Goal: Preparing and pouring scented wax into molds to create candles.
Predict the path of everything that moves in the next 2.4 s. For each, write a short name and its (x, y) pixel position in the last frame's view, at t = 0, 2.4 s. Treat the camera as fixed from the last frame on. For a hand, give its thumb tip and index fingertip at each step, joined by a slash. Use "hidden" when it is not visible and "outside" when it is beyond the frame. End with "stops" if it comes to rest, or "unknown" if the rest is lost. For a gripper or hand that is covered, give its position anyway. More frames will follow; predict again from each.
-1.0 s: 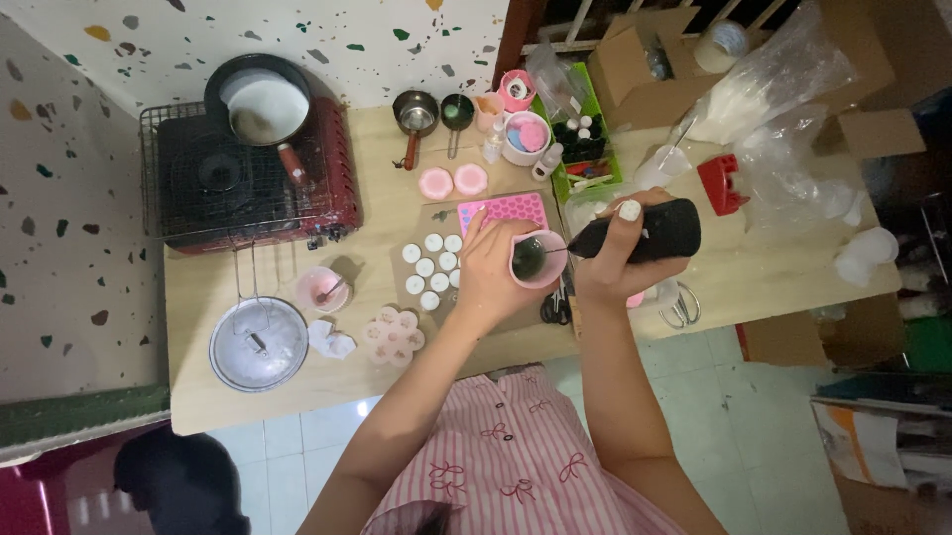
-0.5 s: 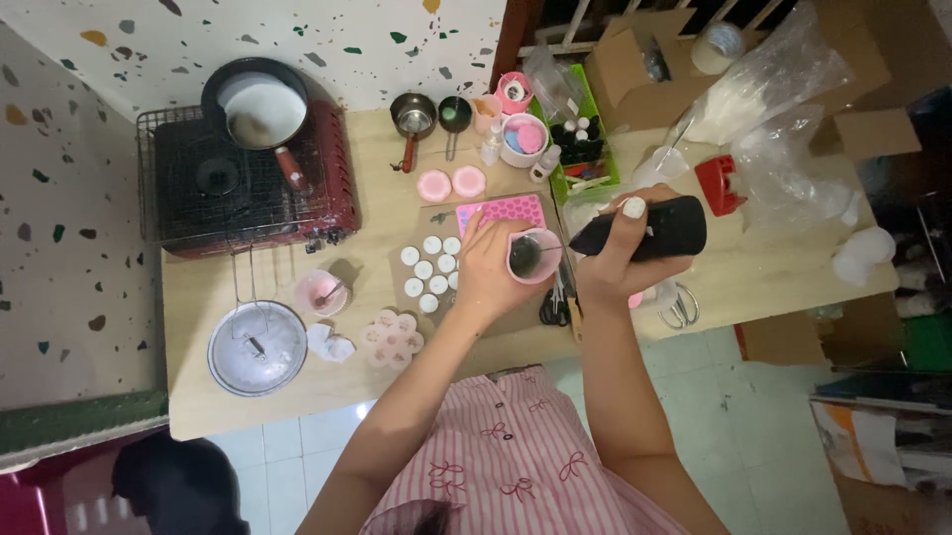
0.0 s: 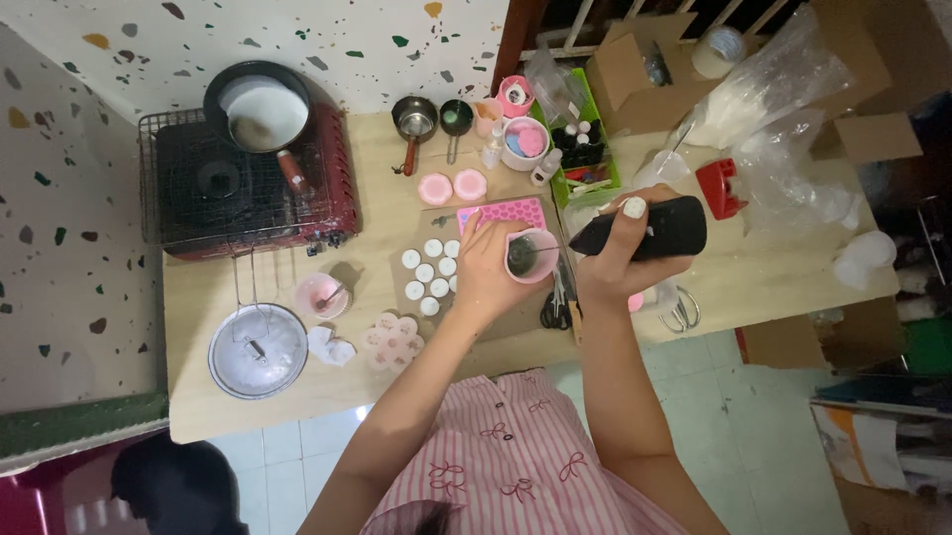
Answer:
small pink pouring cup: (531, 256) (387, 222)
left hand: (550, 270)/(527, 231) (411, 227)/(358, 209)

